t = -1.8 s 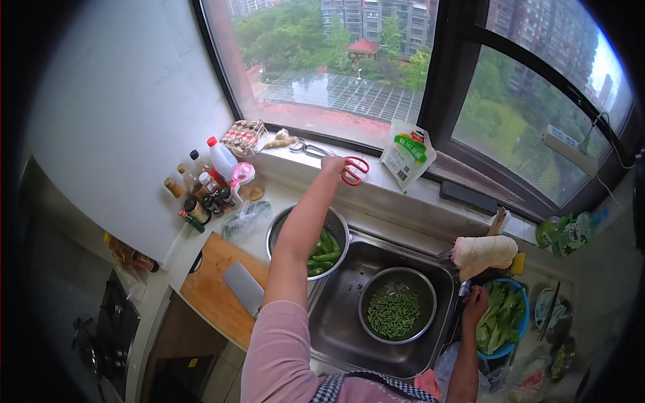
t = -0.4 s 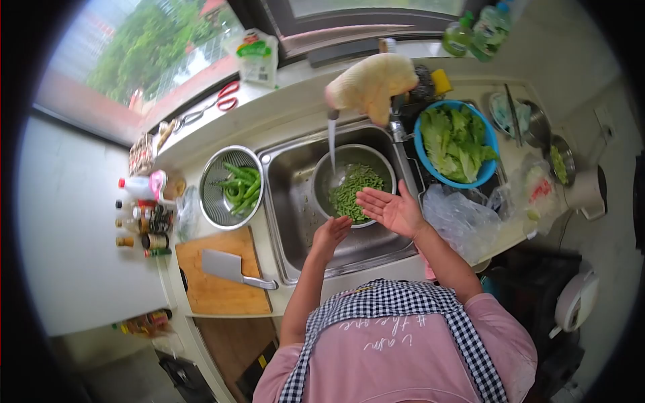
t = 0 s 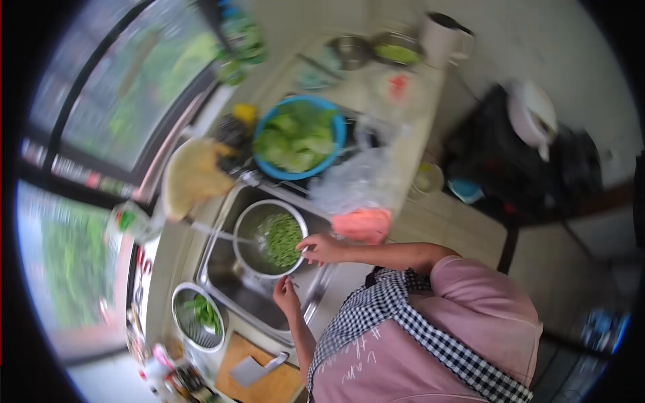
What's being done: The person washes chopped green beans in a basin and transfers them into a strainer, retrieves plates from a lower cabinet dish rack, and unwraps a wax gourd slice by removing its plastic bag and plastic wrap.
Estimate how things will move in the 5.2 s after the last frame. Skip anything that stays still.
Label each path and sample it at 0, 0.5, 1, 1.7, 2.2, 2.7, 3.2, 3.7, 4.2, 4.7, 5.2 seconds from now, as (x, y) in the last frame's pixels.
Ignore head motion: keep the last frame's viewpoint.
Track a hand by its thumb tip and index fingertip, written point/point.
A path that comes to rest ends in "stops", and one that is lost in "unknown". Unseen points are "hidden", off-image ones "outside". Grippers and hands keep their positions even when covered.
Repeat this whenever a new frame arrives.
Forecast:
blue plastic strainer: (465, 189) (465, 189) (465, 189) (455, 178) (477, 192) (459, 205) (313, 276) (273, 324) (274, 307) stops
left hand: (291, 282)/(288, 277) (372, 251)/(376, 242) (441, 258)/(441, 253) (440, 258)/(439, 257) (443, 253)/(440, 250) (447, 236)/(433, 228) (321, 320)/(307, 310) (308, 348)/(290, 355) (300, 336)/(290, 334) stops
right hand: (306, 256)/(300, 250) (433, 238)/(432, 236) (465, 210)/(471, 200) (461, 195)/(462, 189) (472, 209)/(472, 209) (472, 249)/(465, 246) (386, 280)/(374, 272) (295, 249)/(272, 239) (286, 242)/(265, 241) (285, 258)/(268, 256) (285, 243)/(276, 249)

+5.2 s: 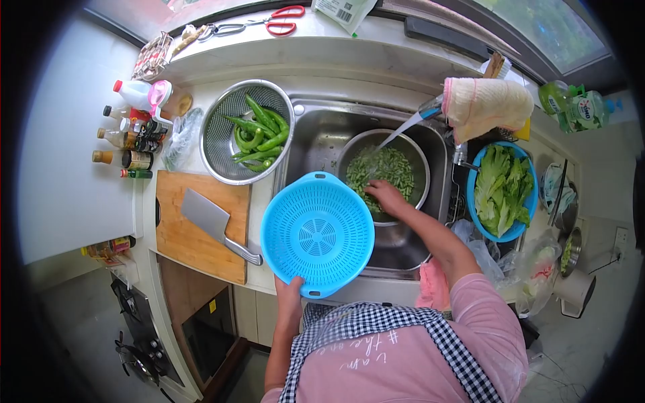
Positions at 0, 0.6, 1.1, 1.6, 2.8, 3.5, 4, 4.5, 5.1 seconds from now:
blue plastic strainer: (317, 235) (317, 234) (316, 235) (317, 235) (324, 234) (329, 237) (329, 239) (331, 238) (324, 235)
left hand: (301, 280)/(290, 260) (300, 279)/(289, 261) (301, 279)/(289, 259) (300, 279)/(289, 260) (305, 274)/(296, 254) (309, 276)/(304, 254) (310, 279)/(305, 255) (311, 277)/(306, 256) (306, 274)/(298, 252)
right hand: (380, 196)/(368, 186) (375, 212)/(365, 184) (370, 204)/(359, 187) (386, 196)/(393, 157) (468, 192)/(484, 172) (455, 188)/(473, 173) (463, 181)/(467, 171) (460, 175)/(464, 174) (471, 176)/(473, 176)

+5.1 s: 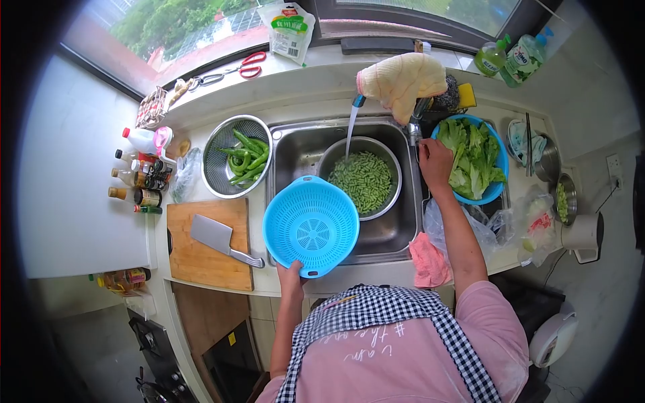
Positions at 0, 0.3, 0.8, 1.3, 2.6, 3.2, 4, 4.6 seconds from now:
right hand: (421, 146)/(423, 145) (399, 179)/(402, 163) (525, 388)/(524, 377) unknown

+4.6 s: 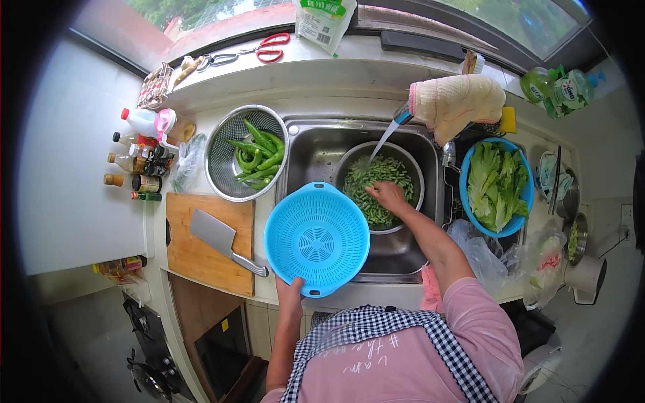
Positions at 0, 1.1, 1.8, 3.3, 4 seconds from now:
right hand: (367, 194)/(375, 192) (370, 187)/(376, 169) (366, 204)/(375, 200) (376, 204)/(374, 186) (390, 182)/(391, 176)

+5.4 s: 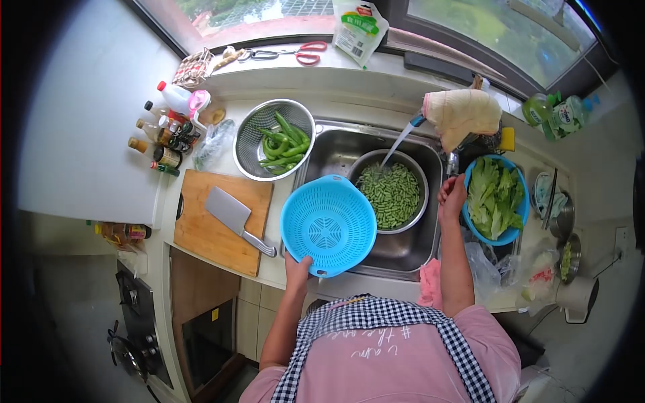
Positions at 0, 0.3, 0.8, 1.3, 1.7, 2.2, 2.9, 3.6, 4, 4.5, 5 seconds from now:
blue plastic strainer: (329, 227) (330, 227) (332, 225) (329, 226) (329, 226) (347, 214) (335, 215) (329, 221) (343, 215) (344, 214) (325, 225)
chopped green beans: (389, 194) (389, 194) (389, 194) (387, 189) (386, 192) (391, 183) (384, 191) (385, 192) (393, 183) (343, 216) (326, 228)
left hand: (311, 258)/(303, 241) (311, 259)/(302, 242) (313, 257)/(304, 241) (308, 260)/(299, 242) (308, 259)/(298, 242) (326, 246)/(318, 234) (316, 249)/(308, 231) (312, 253)/(301, 237) (323, 247)/(314, 233) (323, 247)/(314, 232) (305, 260)/(295, 241)
right hand: (464, 175)/(450, 183) (465, 172)/(453, 182) (422, 172)/(417, 179) (363, 210)/(365, 183) (383, 197)/(385, 190) (381, 188)/(382, 181) (395, 196)/(404, 173) (377, 205)/(381, 191) (380, 189)/(383, 175) (390, 173)/(386, 169) (358, 196)/(361, 177)

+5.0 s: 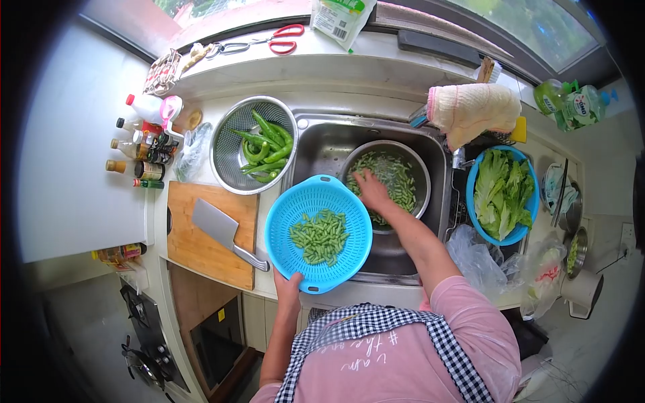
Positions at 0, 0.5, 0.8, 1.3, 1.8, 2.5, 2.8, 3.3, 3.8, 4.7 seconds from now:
blue plastic strainer: (319, 235) (324, 234) (327, 229) (339, 220) (321, 234) (326, 232) (331, 228) (332, 230) (326, 238) (332, 229)
chopped green beans: (319, 237) (324, 237) (327, 233) (340, 220) (323, 234) (329, 234) (332, 229) (336, 228) (331, 235) (333, 228)
left hand: (299, 275)/(287, 254) (304, 273)/(290, 253) (310, 266)/(298, 250) (320, 257)/(309, 242) (300, 274)/(287, 253) (306, 272)/(293, 252) (310, 266)/(297, 246) (310, 268)/(301, 249) (300, 279)/(292, 256) (311, 268)/(297, 247)
right hand: (353, 195)/(356, 173) (364, 205)/(367, 197) (390, 181)/(393, 174) (366, 198)/(363, 191) (389, 186)/(388, 175) (373, 203)/(374, 196) (387, 190)/(390, 183) (397, 174)/(393, 169) (363, 174)/(363, 162) (392, 181)/(390, 181)

